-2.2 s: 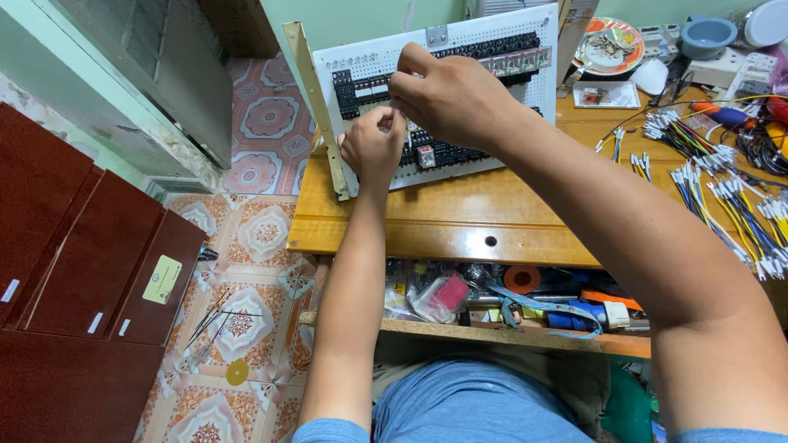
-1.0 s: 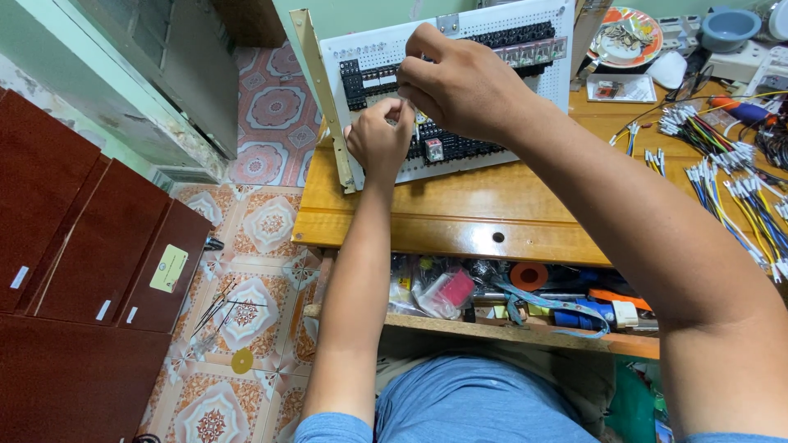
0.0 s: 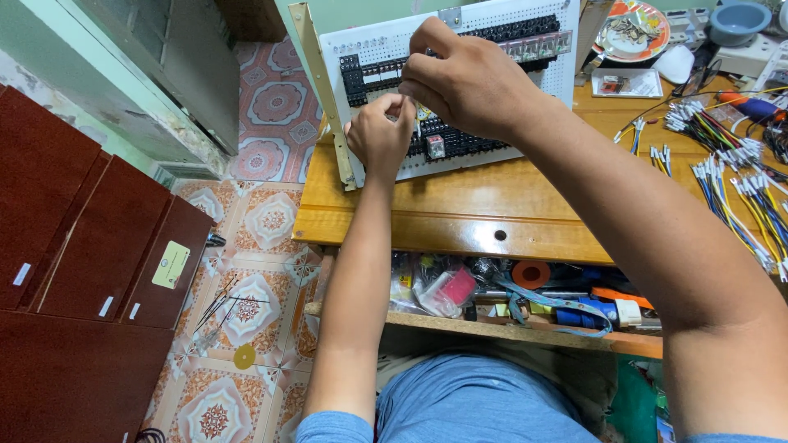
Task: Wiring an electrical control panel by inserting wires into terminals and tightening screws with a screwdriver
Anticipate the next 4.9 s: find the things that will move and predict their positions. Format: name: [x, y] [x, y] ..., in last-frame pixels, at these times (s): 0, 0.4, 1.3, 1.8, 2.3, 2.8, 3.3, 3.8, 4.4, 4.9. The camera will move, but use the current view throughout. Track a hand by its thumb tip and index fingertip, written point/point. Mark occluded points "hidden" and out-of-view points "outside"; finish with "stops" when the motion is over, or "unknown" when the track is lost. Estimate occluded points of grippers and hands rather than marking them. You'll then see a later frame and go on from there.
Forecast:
orange and blue screwdriver: hidden hidden hidden hidden hidden hidden hidden [443, 102] [469, 145] [459, 150]
left hand: [409, 99]/[412, 111] [410, 100]/[411, 111] [411, 100]/[411, 113] [413, 89]/[410, 102] [412, 87]/[409, 98] [413, 88]/[411, 100] [412, 91]/[410, 100] [396, 78]/[411, 108] [406, 128]/[412, 108] [412, 120]/[409, 100]
right hand: [403, 82]/[417, 75] [407, 85]/[420, 78] [409, 85]/[414, 80] [416, 86]/[417, 76] [411, 85]/[417, 71] [415, 89]/[407, 44] [415, 93]/[406, 61] [437, 97]/[461, 94] [462, 144]/[467, 134] [452, 150]/[459, 139]

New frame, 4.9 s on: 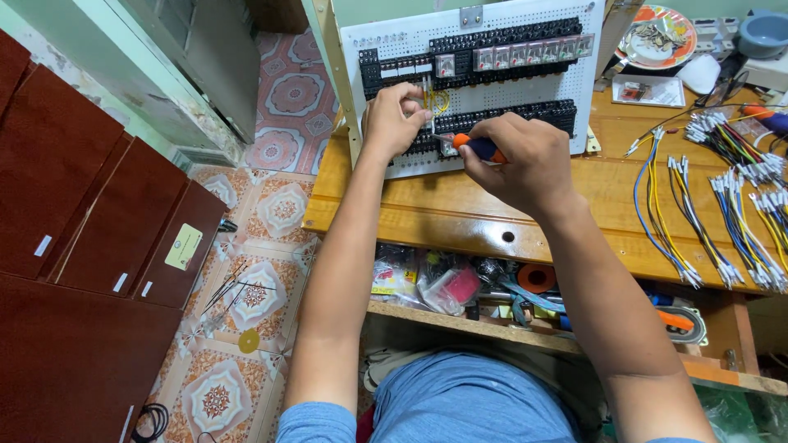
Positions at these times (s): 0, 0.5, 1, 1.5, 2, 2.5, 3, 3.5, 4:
orange and blue screwdriver: [472, 145] [457, 154] [451, 160] [447, 157] [444, 153] [445, 156] [450, 159] [492, 131] [498, 129]
right hand: [465, 145]/[473, 134] [451, 154]/[456, 147] [446, 162]/[448, 153] [439, 163]/[448, 153] [444, 164]/[437, 161] [433, 169]/[435, 163] [452, 175]/[439, 169] [505, 146]/[490, 147] [511, 144]/[499, 145]

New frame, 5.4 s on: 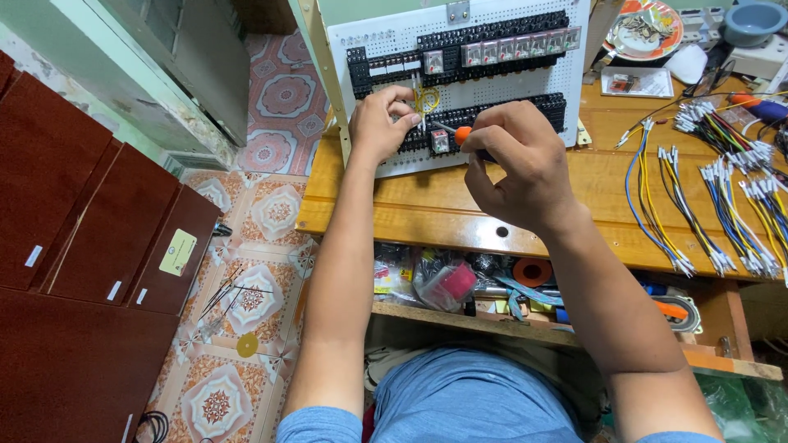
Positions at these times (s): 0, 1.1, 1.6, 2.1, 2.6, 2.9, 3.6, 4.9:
orange and blue screwdriver: [467, 137] [460, 140] [459, 141] [442, 148] stops
right hand: [477, 151]/[465, 152] [475, 152]/[469, 154] [474, 155]/[467, 154] [455, 160]/[446, 160] [451, 165]/[441, 168] [452, 165]/[445, 170] [438, 166]/[439, 172] [449, 165]/[439, 163]

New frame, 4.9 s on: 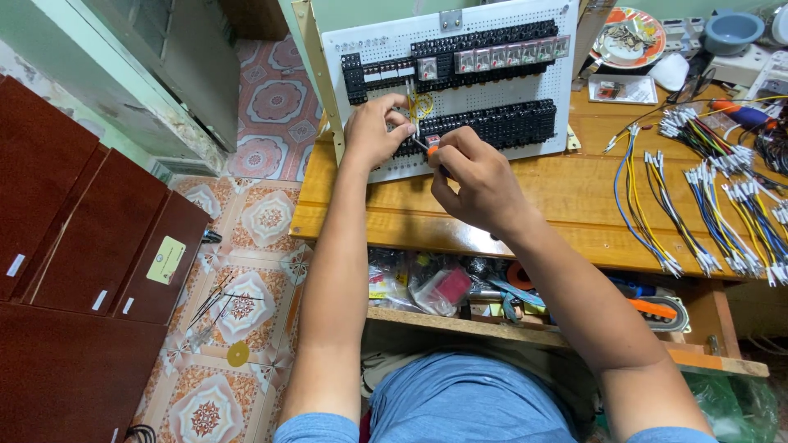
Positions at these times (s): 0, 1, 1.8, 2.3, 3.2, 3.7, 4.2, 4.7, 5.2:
orange and blue screwdriver: [433, 151] [424, 149] [425, 148] [417, 150] [423, 155] [426, 157] [591, 181] [602, 178] [596, 187]
left hand: [408, 129]/[414, 106] [410, 128]/[416, 107] [409, 128]/[415, 107] [408, 129]/[413, 106] [409, 127]/[413, 106] [409, 127]/[411, 104] [411, 119]/[407, 100] stops
right hand: [443, 168]/[433, 166] [425, 166]/[427, 162] [410, 169]/[412, 134] [415, 163]/[402, 133] [411, 172]/[416, 160] [431, 165]/[433, 154] [600, 176]/[611, 175] [615, 173]/[622, 174] [607, 176]/[617, 178]

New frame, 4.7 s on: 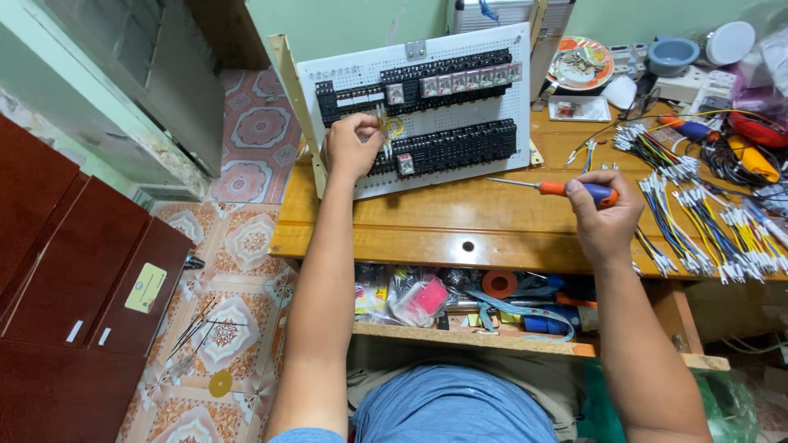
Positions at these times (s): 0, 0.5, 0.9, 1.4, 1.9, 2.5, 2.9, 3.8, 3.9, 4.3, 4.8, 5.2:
orange and blue screwdriver: [561, 188] [557, 196] [551, 197] [485, 153] [434, 145] [425, 153] [431, 149] [446, 136] [444, 137] [437, 140] [474, 122] [701, 131]
right hand: [572, 183]/[579, 184] [566, 186]/[574, 187] [562, 188]/[570, 186] [491, 156]/[503, 149] [431, 146]/[442, 141] [420, 165]/[429, 158] [427, 157]/[436, 152] [452, 136]/[457, 134] [448, 140]/[455, 138] [436, 149]/[442, 147] [476, 123]/[484, 122] [725, 131]/[786, 112]

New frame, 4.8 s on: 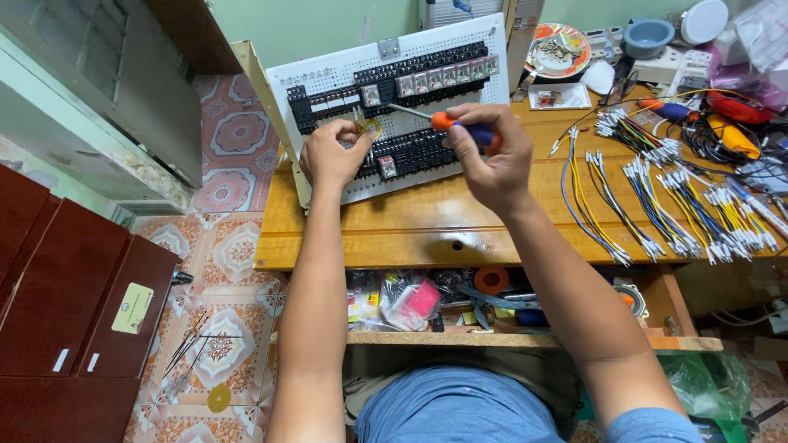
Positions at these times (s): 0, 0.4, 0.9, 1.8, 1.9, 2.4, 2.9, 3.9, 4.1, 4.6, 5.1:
orange and blue screwdriver: [451, 123] [679, 120] [689, 158] [700, 197] [690, 191] [669, 171] [667, 169] [666, 144] [528, 211] [468, 217] [535, 184]
yellow wire with white ends: hidden hidden hidden hidden hidden hidden hidden hidden hidden [438, 210] [475, 199]
left hand: [370, 135]/[361, 129] [375, 128]/[361, 133] [377, 128]/[363, 135] [370, 132]/[359, 132] [371, 132]/[359, 131] [379, 123]/[362, 135] [381, 122]/[364, 137] [364, 128]/[360, 128] [442, 179]/[434, 159] [428, 197]/[429, 188] [443, 219]/[443, 204]
right hand: [453, 125]/[461, 123] [703, 120]/[762, 98] unknown

